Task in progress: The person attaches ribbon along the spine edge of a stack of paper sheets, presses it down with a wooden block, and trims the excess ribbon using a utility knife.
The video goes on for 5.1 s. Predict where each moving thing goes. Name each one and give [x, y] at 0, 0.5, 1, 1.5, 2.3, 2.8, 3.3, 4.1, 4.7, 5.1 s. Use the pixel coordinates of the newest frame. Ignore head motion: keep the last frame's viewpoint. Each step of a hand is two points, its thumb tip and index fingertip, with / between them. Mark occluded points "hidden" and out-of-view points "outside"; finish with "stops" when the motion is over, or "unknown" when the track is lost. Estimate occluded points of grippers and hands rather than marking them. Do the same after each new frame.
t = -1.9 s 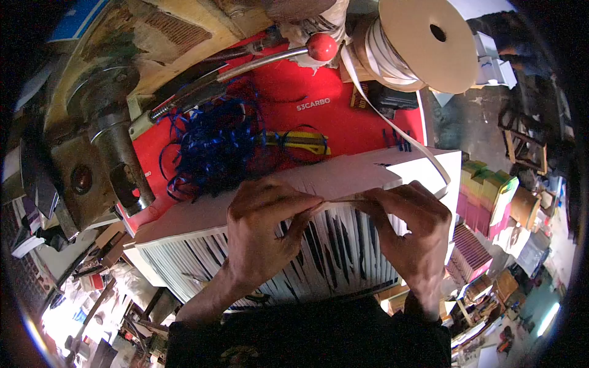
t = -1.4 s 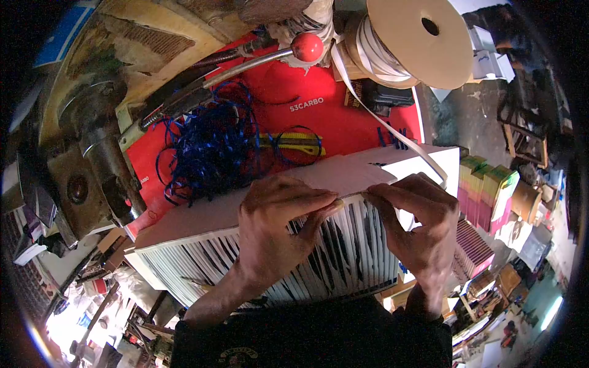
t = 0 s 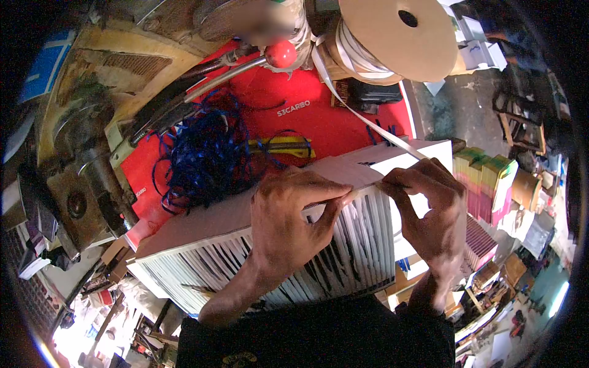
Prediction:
white binding ribbon: [365, 188] [380, 183] [392, 181] [373, 174] [362, 180] [369, 175] [374, 177] stops
utility knife with cream handle: [197, 289] [197, 289] [197, 289] [197, 289] [197, 289] [197, 289] [197, 289] [276, 321] [422, 285] [432, 306]
left hand: [341, 199]/[343, 191] [362, 195]/[358, 184] [369, 189]/[369, 181] [360, 196]/[367, 177] [353, 197]/[344, 185] [74, 237]/[40, 277] [85, 225]/[41, 255] [322, 207]/[319, 178] [356, 199]/[340, 173] [265, 221]/[261, 201]
right hand: [396, 184]/[395, 178] [404, 181]/[401, 169] [416, 178]/[421, 171] [383, 181]/[377, 167] [366, 176]/[379, 161] [365, 182]/[372, 162] [372, 239]/[384, 224] [292, 316]/[272, 307] [420, 292]/[416, 268] [446, 295]/[433, 271]

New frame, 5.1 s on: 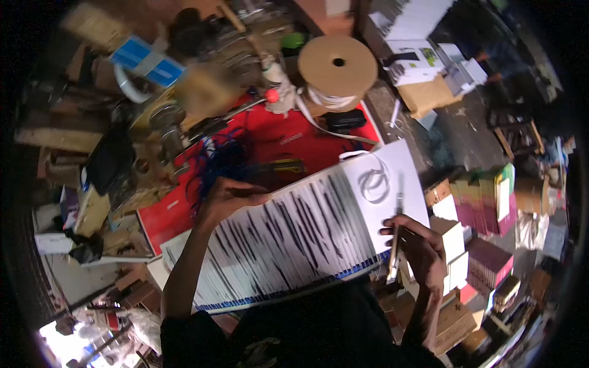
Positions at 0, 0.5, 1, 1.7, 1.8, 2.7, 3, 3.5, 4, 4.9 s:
white binding ribbon: [339, 164] [339, 164] [339, 164] [352, 160] [352, 160] [348, 162] [347, 163] [345, 161] [339, 162] [339, 162]
utility knife with cream handle: [396, 241] [422, 219] [431, 233] [401, 154] [395, 150] [358, 128] [358, 131] [356, 124] [402, 116] [344, 134]
curled white strip: [373, 183] [373, 183] [373, 183] [373, 183] [373, 183] hidden hidden hidden [373, 187] [340, 158]
left hand: [265, 199]/[265, 190] [142, 198]/[94, 210] [127, 189]/[87, 188] [359, 164]/[351, 156] [357, 162]/[352, 153] [348, 151]/[342, 140] [350, 149]/[344, 143] [356, 143]/[343, 140] [358, 148]/[360, 144] [318, 146]/[322, 138]
right hand: [410, 235]/[394, 220] [442, 226]/[426, 211] [434, 227]/[422, 215] [388, 155]/[373, 145] [379, 149]/[363, 142] [336, 126]/[327, 134] [340, 130]/[332, 138] [338, 123]/[332, 134] [386, 114]/[385, 107] [335, 147]/[334, 140]

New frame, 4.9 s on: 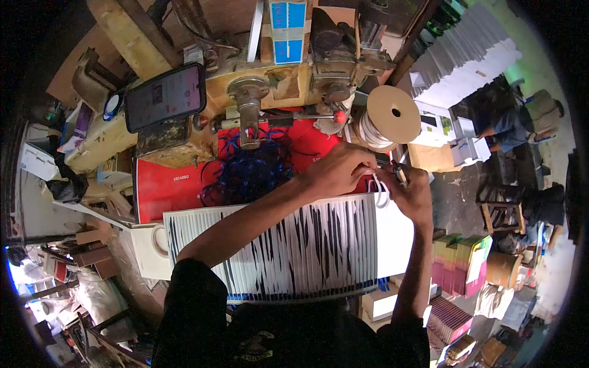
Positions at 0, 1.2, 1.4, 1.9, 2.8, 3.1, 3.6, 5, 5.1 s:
utility knife with cream handle: [397, 171] [415, 215] [415, 235] [405, 229] [389, 234] stops
dark brown wooden block: [325, 29] [325, 29] [325, 29] [325, 29] [331, 32] [433, 71] [441, 223] [402, 197] [411, 194]
curled white strip: [378, 189] hidden hidden hidden [173, 173] stops
left hand: [370, 173]/[374, 168] [152, 152]/[121, 142] [185, 141]/[140, 121] [220, 173]/[204, 145] [274, 231]/[260, 197] [213, 174]/[165, 156] [191, 134]/[147, 109] [378, 278]/[393, 248] [377, 273]/[384, 244]
right hand: [380, 178]/[379, 173] [403, 209]/[408, 210] [403, 228]/[406, 225] [393, 232]/[405, 219] [316, 41]/[322, 14] [444, 100]/[461, 74] [462, 241]/[467, 221] [394, 197]/[418, 171] [404, 199]/[433, 169]

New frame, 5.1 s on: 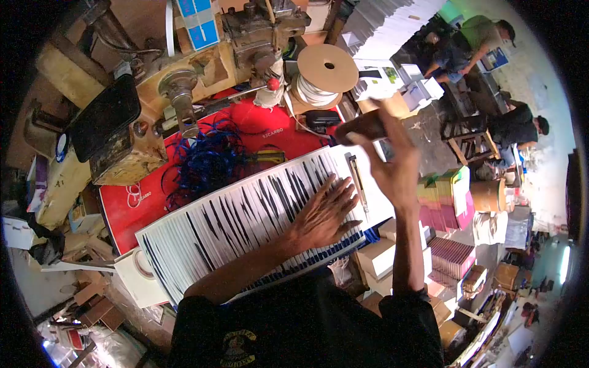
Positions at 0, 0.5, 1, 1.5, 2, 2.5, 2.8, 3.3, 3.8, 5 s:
dark brown wooden block: [361, 128] [329, 141] [377, 136] [374, 151] [358, 150] [341, 144] [344, 137] [347, 131] [305, 157] [215, 171]
left hand: [359, 223]/[357, 194] [354, 221]/[353, 197] [347, 179]/[332, 138] [344, 180]/[330, 144] [321, 201]/[315, 164] [342, 236]/[349, 208] [346, 237]/[354, 208] [345, 236]/[352, 205] [339, 253]/[342, 217] [321, 267]/[326, 236]
right hand: [356, 136]/[375, 98] [326, 151]/[334, 117] [377, 137]/[400, 117] [361, 156]/[391, 125] [343, 156]/[368, 128] [331, 148]/[348, 122] [325, 151]/[338, 118] [329, 134]/[356, 104] [291, 166]/[301, 129] [206, 184]/[214, 137]

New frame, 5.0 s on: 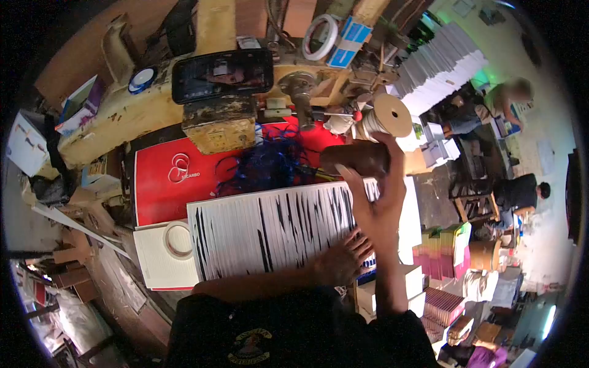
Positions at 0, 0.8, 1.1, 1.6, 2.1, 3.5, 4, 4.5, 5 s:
dark brown wooden block: [354, 160] [332, 161] [299, 169] [345, 177] [393, 175] [379, 163] [267, 175] [227, 183] [190, 200]
left hand: [365, 273]/[371, 248] [362, 262]/[375, 242] [364, 266]/[379, 241] [356, 262]/[371, 239] [325, 262]/[326, 237] [325, 257]/[329, 225] [328, 259]/[329, 233] [331, 251]/[335, 218] [334, 262]/[333, 225]
right hand: [343, 168]/[368, 136] [295, 132]/[297, 175] [278, 167]/[296, 181] [324, 192]/[348, 162] [378, 187]/[394, 163] [366, 178]/[384, 138] [262, 184]/[282, 155] [223, 205]/[225, 174] [187, 209]/[185, 179]

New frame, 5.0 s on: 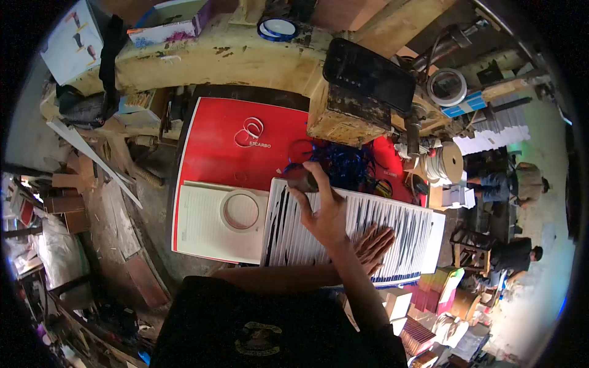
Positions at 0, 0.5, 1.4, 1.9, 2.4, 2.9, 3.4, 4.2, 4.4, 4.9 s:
dark brown wooden block: [302, 180] [277, 174] [300, 285] [260, 308] [290, 306] [331, 301] [390, 305] [443, 288] [430, 282] [424, 296]
left hand: [380, 269]/[393, 239] [382, 268]/[394, 239] [200, 227]/[187, 229] [256, 249]/[257, 240] [268, 256]/[257, 254] [260, 253]/[256, 245] [309, 260]/[309, 253] [410, 277]/[431, 263] [414, 266]/[429, 259] [419, 266]/[427, 260]
right hand: [291, 188]/[306, 158] [260, 185]/[272, 148] [293, 297]/[301, 265] [261, 317]/[256, 299] [284, 309]/[284, 298] [321, 309]/[325, 297] [378, 311]/[403, 297] [438, 285]/[456, 282] [422, 280]/[441, 279] [416, 288]/[437, 290]

